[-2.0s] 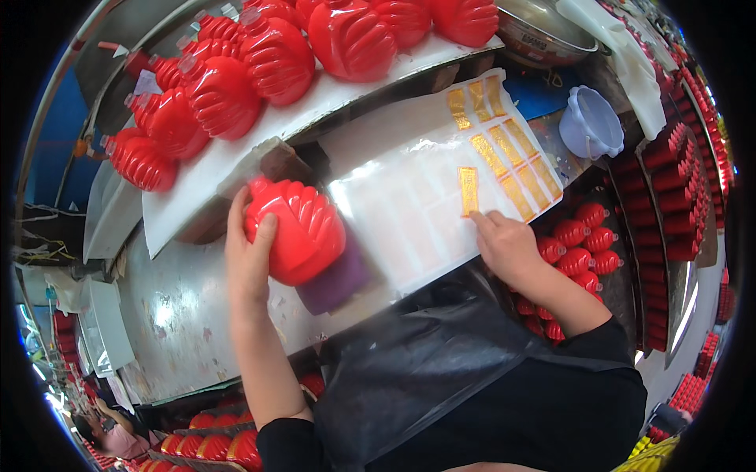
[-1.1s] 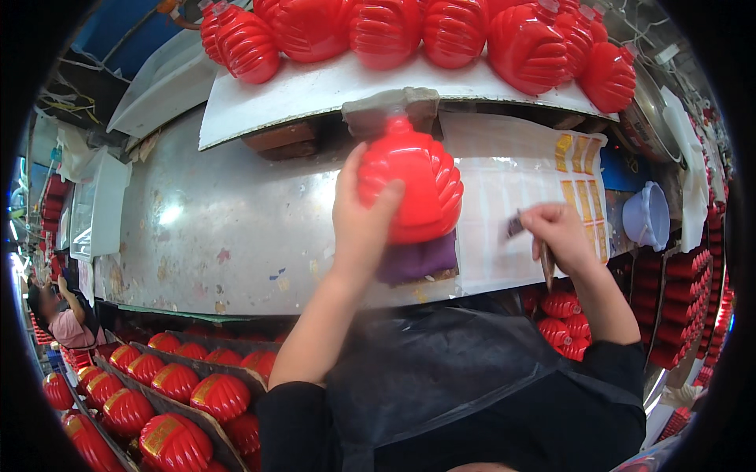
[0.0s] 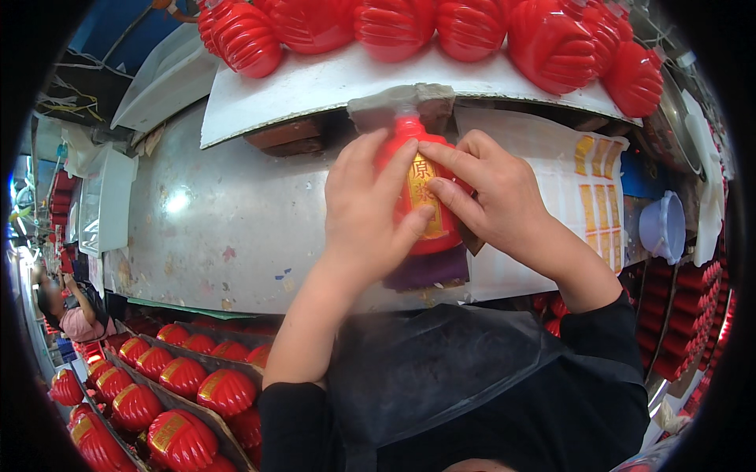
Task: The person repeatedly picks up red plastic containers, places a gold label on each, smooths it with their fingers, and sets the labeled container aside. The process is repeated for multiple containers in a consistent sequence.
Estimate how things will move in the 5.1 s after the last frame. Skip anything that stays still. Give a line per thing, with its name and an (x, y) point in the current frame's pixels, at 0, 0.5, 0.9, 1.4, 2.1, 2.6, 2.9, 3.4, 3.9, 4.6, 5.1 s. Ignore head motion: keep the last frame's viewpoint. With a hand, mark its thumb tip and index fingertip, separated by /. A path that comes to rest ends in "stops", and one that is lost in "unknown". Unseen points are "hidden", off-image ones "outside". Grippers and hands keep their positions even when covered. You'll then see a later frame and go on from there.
gold label: (424, 195) (422, 186) (421, 186) (420, 184) (420, 184) (418, 185) (421, 187) (422, 187) (422, 193) (418, 181) (420, 179)
flat brown scraper: (471, 238) (492, 248) (487, 260) (488, 259) (494, 254) (488, 259) (488, 244) (484, 241) (453, 148) (455, 211) (447, 200)
left hand: (422, 206)/(410, 144) (422, 219)/(385, 139) (419, 209)/(386, 141) (401, 198)/(375, 140) (416, 204)/(376, 140) (418, 207)/(378, 140) (418, 200)/(384, 131) (421, 197)/(408, 137) (425, 195)/(403, 132) (410, 201)/(374, 150) (415, 212)/(370, 158)
right hand: (442, 184)/(428, 145) (455, 212)/(445, 143) (442, 213)/(441, 137) (445, 205)/(440, 138) (452, 199)/(438, 138) (443, 212)/(439, 138) (453, 192)/(442, 133) (443, 189)/(432, 138) (442, 152)/(429, 126) (468, 233)/(461, 231) (450, 186)/(444, 160)

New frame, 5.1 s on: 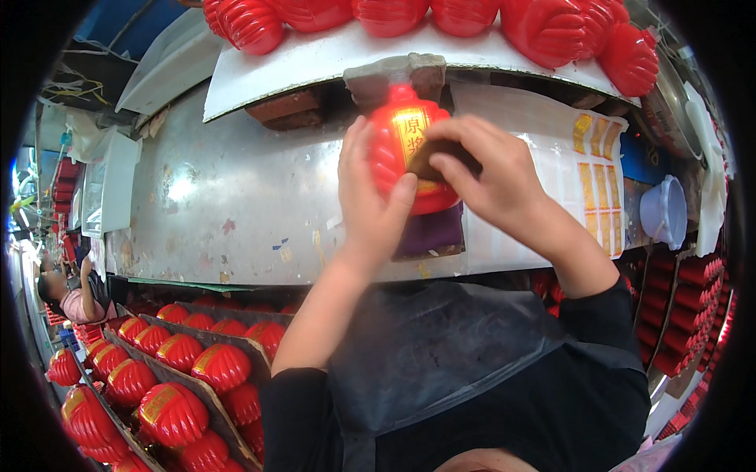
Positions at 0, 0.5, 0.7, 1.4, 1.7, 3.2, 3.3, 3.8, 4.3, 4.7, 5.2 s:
red ribbed plastic bottle: (412, 151) (415, 149) (414, 153) (414, 156) (417, 158) (426, 184) (422, 180) (403, 167) (407, 172) (382, 162) (398, 168)
gold label: (415, 145) (417, 150) (416, 149) (415, 152) (417, 155) (426, 192) (422, 187) (408, 168) (419, 175) (382, 154) (409, 167)
flat brown scraper: (439, 160) (418, 216) (450, 177) (413, 76) (418, 83) (421, 119) (440, 108) (450, 146) (413, 147) (422, 194) (423, 117)
left hand: (409, 177)/(366, 125) (381, 163)/(371, 126) (384, 164)/(372, 128) (402, 179)/(357, 120) (407, 148)/(375, 97) (422, 146)/(386, 99) (417, 133)/(385, 94) (360, 102)/(358, 92) (368, 110)/(361, 100) (314, 111)/(316, 109) (335, 122)/(330, 113)
right hand: (442, 149)/(436, 121) (438, 235)/(425, 230) (454, 197)/(447, 184) (410, 84)/(401, 60) (412, 79)/(403, 58) (433, 122)/(416, 90) (447, 119)/(439, 90) (447, 143)/(447, 117) (438, 158)/(423, 150) (435, 210)/(428, 212) (427, 111)/(420, 85)

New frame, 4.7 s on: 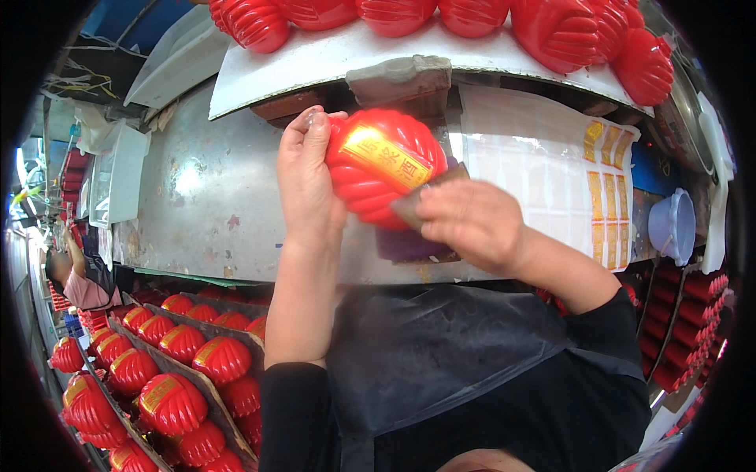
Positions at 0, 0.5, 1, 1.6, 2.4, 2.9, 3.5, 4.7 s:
red ribbed plastic bottle: (385, 165) (399, 173) (379, 206) (217, 461) (121, 426) hidden hidden hidden
red ribbed plastic bottle: (554, 32) (554, 32) (554, 32) (554, 32) (554, 32) (555, 19) (564, 32) (408, 156)
gold label: (385, 157) (410, 173) (401, 206) (237, 465) (106, 410) hidden hidden hidden
flat brown scraper: (423, 201) (425, 122) (410, 160) (350, 188) (384, 115) (566, 53) (599, 61) hidden
left hand: (317, 112)/(319, 110) (336, 125)/(331, 115) (331, 168)/(311, 146) (170, 452)/(136, 435) (87, 441)/(85, 440) unknown
right hand: (436, 216)/(427, 219) (430, 116)/(423, 88) (414, 157)/(403, 122) (328, 170)/(305, 134) (388, 104)/(356, 71) outside outside (595, 248)/(596, 229)

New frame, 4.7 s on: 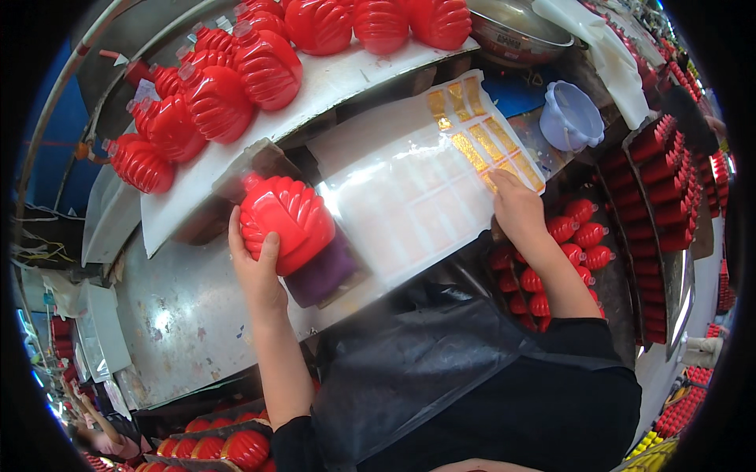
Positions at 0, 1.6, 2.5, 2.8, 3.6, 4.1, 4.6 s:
gold label: (493, 182) (297, 214) (296, 219) stops
flat brown scraper: hidden hidden (337, 233) (353, 241) (359, 242) (364, 232) (361, 238)
left hand: (272, 231)/(238, 206) (270, 209)/(246, 192) (296, 231)/(252, 191) (287, 233)/(245, 201) (289, 232)/(246, 203) (269, 232)/(242, 206) (289, 233)/(251, 208)
right hand: (503, 194)/(494, 178) (331, 245)/(303, 244) (293, 203)/(270, 176) (299, 216)/(275, 169) (299, 227)/(282, 171) (306, 203)/(281, 170) (304, 223)/(281, 171)

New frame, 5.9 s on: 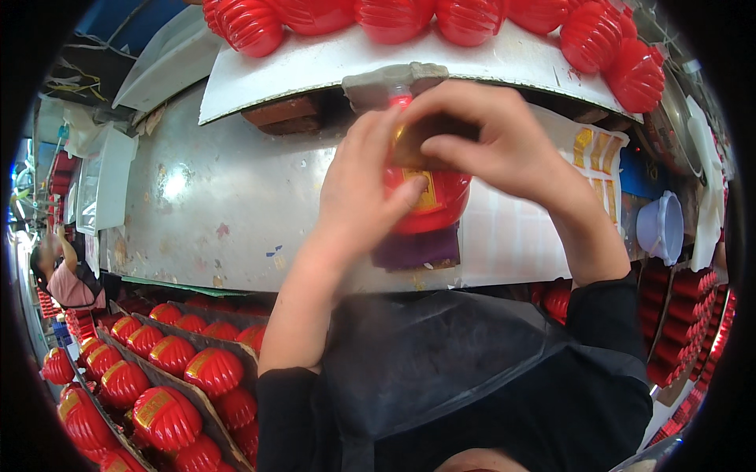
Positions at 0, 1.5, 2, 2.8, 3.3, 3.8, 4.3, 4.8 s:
red ribbed plastic bottle: (423, 175) (420, 173) (420, 187) (418, 192) (419, 193) (419, 185) (413, 169) (411, 165)
gold label: (417, 172) (417, 169) (419, 189) (425, 210) (425, 207) (417, 193) (413, 164) (412, 163)
flat brown scraper: (430, 142) (445, 113) (453, 131) (474, 229) (476, 234) (438, 134) (441, 165) (435, 219)
left hand: (416, 180)/(394, 108) (405, 138)/(384, 115) (402, 122)/(392, 117) (423, 182)/(394, 127) (415, 148)/(397, 141) (375, 121)/(383, 120) (365, 117)/(377, 115) (386, 154)/(364, 121)
right hand: (438, 130)/(417, 107) (447, 111)/(451, 85) (455, 125)/(454, 97) (424, 165)/(430, 132) (435, 171)/(431, 139) (452, 143)/(444, 126) (450, 186)/(442, 181) (455, 219)/(453, 216)

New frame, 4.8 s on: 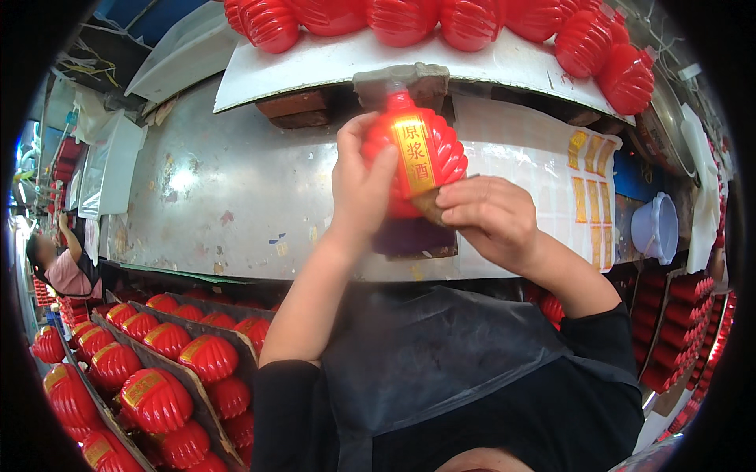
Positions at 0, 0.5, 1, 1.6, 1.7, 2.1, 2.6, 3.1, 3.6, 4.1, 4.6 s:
red ribbed plastic bottle: (413, 157) (413, 161) (423, 171) (422, 179) (421, 180) (424, 178) (411, 168) (409, 172) (393, 196) (309, 287) (239, 457)
gold label: (415, 155) (420, 159) (427, 180) (427, 194) (428, 196) (426, 186) (411, 167) (423, 178) (409, 199) (335, 282) (256, 460)
flat brown scraper: (435, 205) (473, 191) (489, 204) (483, 211) (479, 210) (466, 105) (428, 210) (442, 128) (423, 136) (332, 235) (296, 242)
left hand: (391, 144)/(371, 116) (406, 122)/(395, 113) (423, 155)/(399, 127) (433, 173)/(400, 139) (434, 173)/(400, 139) (416, 135)/(395, 131) (384, 103)/(384, 98) (371, 109)/(381, 105) (341, 147)/(346, 135) (266, 258)/(254, 236) (194, 450)/(171, 429)
right hand: (454, 207)/(452, 201) (437, 136)/(444, 110) (436, 139)/(431, 121) (431, 148)/(431, 132) (427, 151)/(433, 139) (461, 102)/(456, 95) (448, 223)/(441, 211) (445, 130)/(443, 103) (418, 139)/(412, 107) (331, 218)/(312, 194) (279, 228)/(252, 200)

